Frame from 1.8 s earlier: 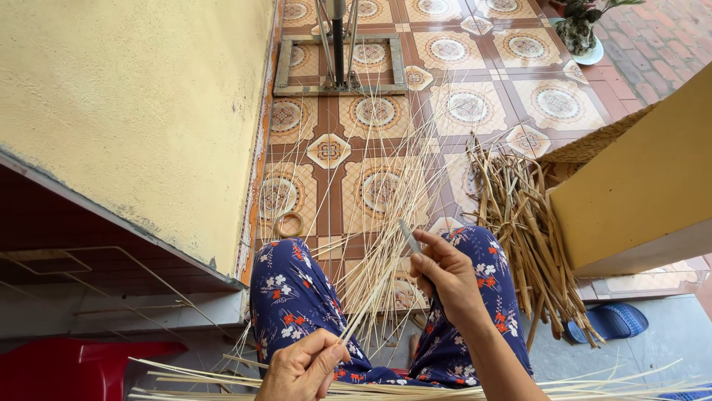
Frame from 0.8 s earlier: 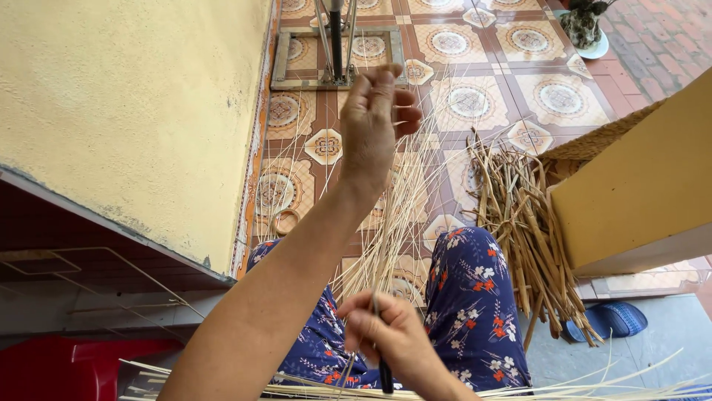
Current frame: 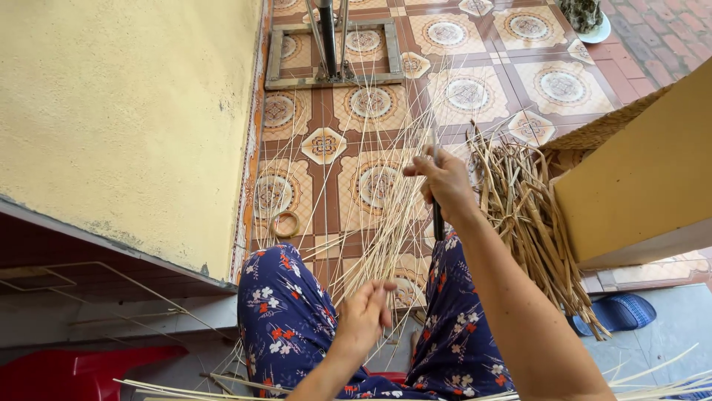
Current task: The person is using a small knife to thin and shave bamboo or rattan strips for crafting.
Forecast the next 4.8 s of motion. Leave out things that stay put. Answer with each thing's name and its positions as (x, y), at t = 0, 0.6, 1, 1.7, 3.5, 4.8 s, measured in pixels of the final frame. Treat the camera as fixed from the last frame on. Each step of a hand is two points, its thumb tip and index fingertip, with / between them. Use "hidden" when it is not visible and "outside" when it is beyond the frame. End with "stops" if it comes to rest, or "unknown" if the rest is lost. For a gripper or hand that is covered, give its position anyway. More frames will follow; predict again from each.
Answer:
small black-handled knife: (436, 195) (429, 250) (428, 260) (405, 343) (472, 300) (441, 333)
long thin bamboo strip: hidden hidden hidden hidden outside (380, 264)
left hand: (382, 289)/(395, 290) (364, 299)/(366, 293) (333, 392)/(333, 383) (329, 385)/(326, 380) (48, 308)/(85, 292) (401, 302)/(403, 291)
right hand: (419, 161)/(417, 157) (407, 210)/(401, 209) (408, 227)/(398, 223) (395, 356)/(386, 349) (456, 268)/(438, 267) (432, 295)/(413, 298)

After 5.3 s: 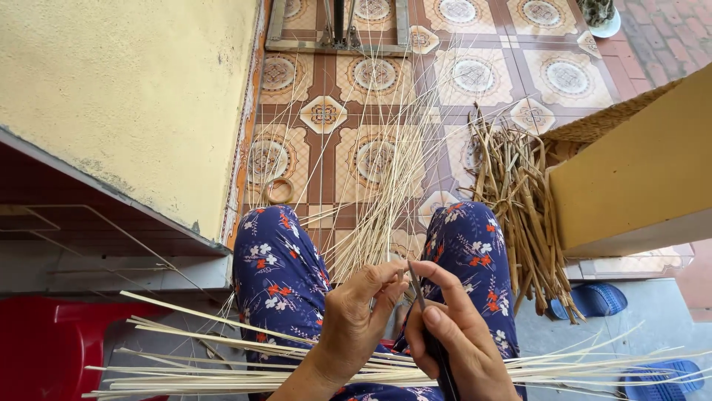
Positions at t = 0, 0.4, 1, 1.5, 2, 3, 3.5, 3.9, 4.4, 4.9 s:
small black-handled knife: (431, 332) (427, 331) (428, 328) (423, 323) (418, 326) (399, 330) (393, 329) (405, 316) (398, 318) (399, 301)
long thin bamboo strip: (400, 273) (400, 275) (401, 277) (401, 275) (396, 275) (377, 279) (379, 288) (389, 295) (383, 294) (376, 300)
left hand: (404, 284)/(403, 262) (405, 285)/(404, 267) (402, 282)/(407, 264) (402, 281)/(404, 268) (395, 278)/(399, 267) (359, 306)/(362, 331) (357, 330)/(356, 356) (360, 352)/(365, 377) (362, 330)/(367, 354) (331, 355)/(344, 355)
right hand: (433, 305)/(415, 265) (427, 305)/(410, 268) (428, 303)/(410, 271) (423, 301)/(407, 271) (410, 298)/(396, 267) (384, 313)/(377, 275) (380, 317)/(367, 293) (396, 300)/(387, 279) (391, 304)/(382, 282) (394, 295)/(388, 274)

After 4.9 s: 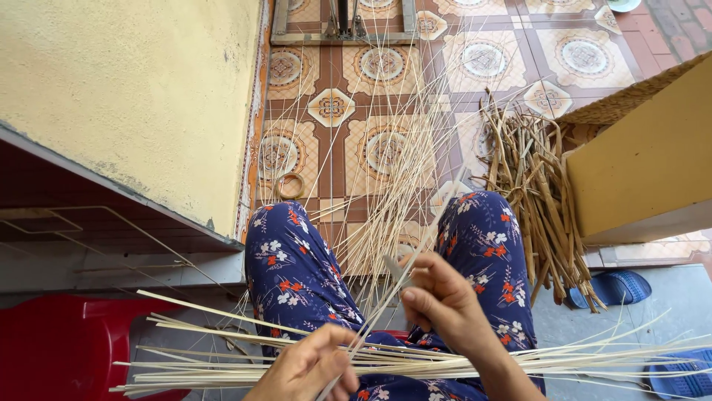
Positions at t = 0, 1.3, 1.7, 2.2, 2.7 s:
long thin bamboo strip: (389, 296) (393, 287) (390, 296) (364, 288) (385, 248)
left hand: (347, 351)/(359, 351) (376, 307)/(389, 316) (353, 343)/(362, 355) (332, 332)/(343, 336) (377, 253)/(376, 251)
right hand: (408, 290)/(401, 269) (403, 290)/(395, 270) (411, 280)/(403, 262) (395, 289)/(382, 260) (377, 282)/(374, 283)

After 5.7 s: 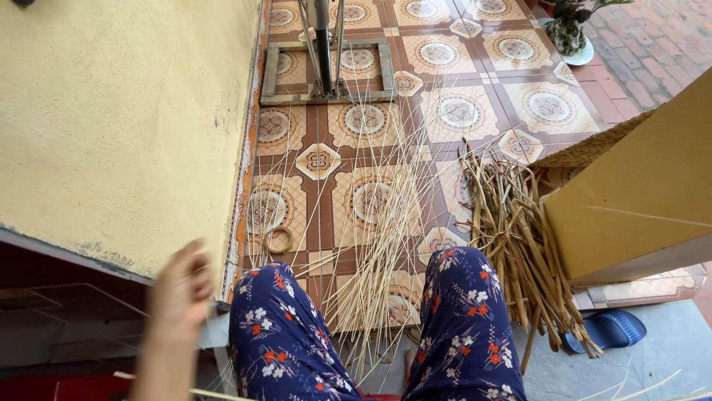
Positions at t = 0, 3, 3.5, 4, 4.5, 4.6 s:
small black-handled knife: hidden (390, 280) (432, 263) (397, 327) (374, 333) (388, 314)
long thin bamboo strip: hidden hidden (407, 376) (271, 326) (354, 288) (348, 315)
left hand: (200, 242)/(204, 244) outside/(369, 398) (358, 377)/(366, 374) (270, 234)/(286, 230) (372, 211)/(366, 197) (376, 250)/(367, 232)
right hand: (707, 166)/(685, 172) (376, 260)/(379, 268) (411, 234)/(395, 227) (370, 310)/(354, 307) (354, 296)/(350, 308) (375, 276)/(372, 288)

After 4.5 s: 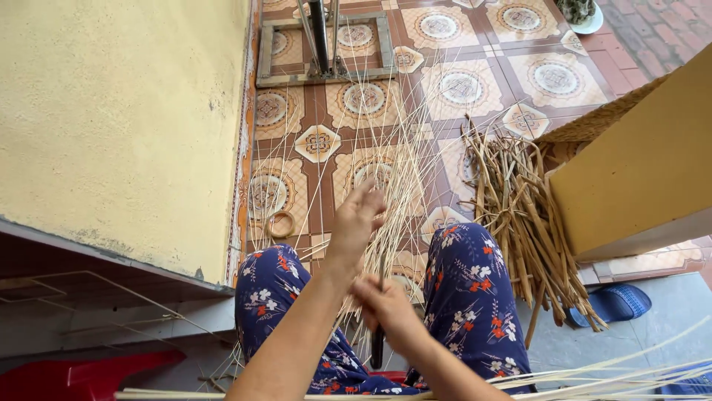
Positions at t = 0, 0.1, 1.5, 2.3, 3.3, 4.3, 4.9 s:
small black-handled knife: (379, 317) (393, 298) (397, 303) (415, 290) (374, 331) (378, 310) (392, 295)
long thin bamboo strip: (358, 273) (353, 299) (372, 285) hidden hidden hidden hidden
long thin bamboo strip: hidden hidden hidden (413, 382) (357, 272) (357, 215) (347, 306)
left hand: (375, 196)/(369, 181) (380, 235)/(370, 217) (367, 293)/(354, 263) (382, 383)/(387, 381) (356, 236)/(361, 227) (362, 220)/(367, 207) (350, 294)/(362, 293)
right hand: (359, 281)/(355, 293) (379, 261)/(377, 273) (379, 268)/(378, 267) (400, 256)/(388, 250) (349, 299)/(347, 311) (351, 294)/(347, 299) (370, 266)/(363, 265)

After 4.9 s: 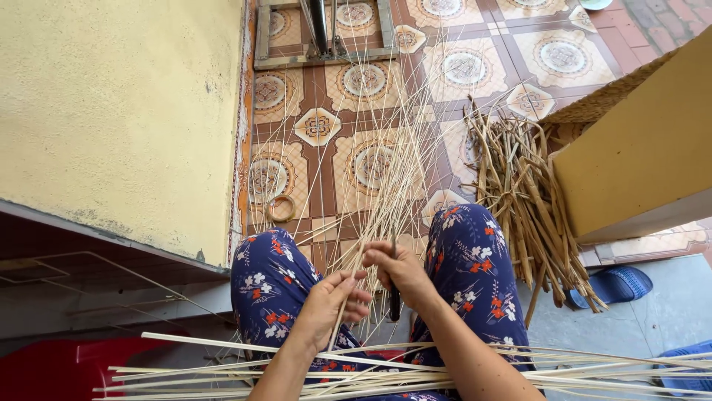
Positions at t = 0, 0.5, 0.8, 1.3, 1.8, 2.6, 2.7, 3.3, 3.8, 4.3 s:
small black-handled knife: (394, 278) (402, 274) (392, 273) (417, 265) (423, 205) (426, 180) (424, 180) (413, 179) (395, 231) (389, 245)
long thin bamboo strip: (349, 290) (372, 264) (353, 203) (366, 134) (414, 82) (419, 81) (417, 80) (410, 78) (376, 89) (380, 117)
left hand: (352, 278)/(365, 276) (364, 277)/(367, 262) (357, 177)/(354, 169) (373, 202)/(378, 186) (376, 237)/(379, 222) (373, 240)/(376, 226) (372, 240)/(375, 226) (371, 243)/(373, 230) (372, 130)/(373, 103) (391, 109)/(389, 99)
right hand: (372, 250)/(365, 249) (377, 251)/(376, 248) (364, 264)/(364, 263) (415, 226)/(396, 215) (420, 161)/(418, 120) (430, 133)/(425, 87) (429, 134)/(425, 87) (417, 133)/(415, 89) (394, 182)/(380, 133) (381, 192)/(364, 170)

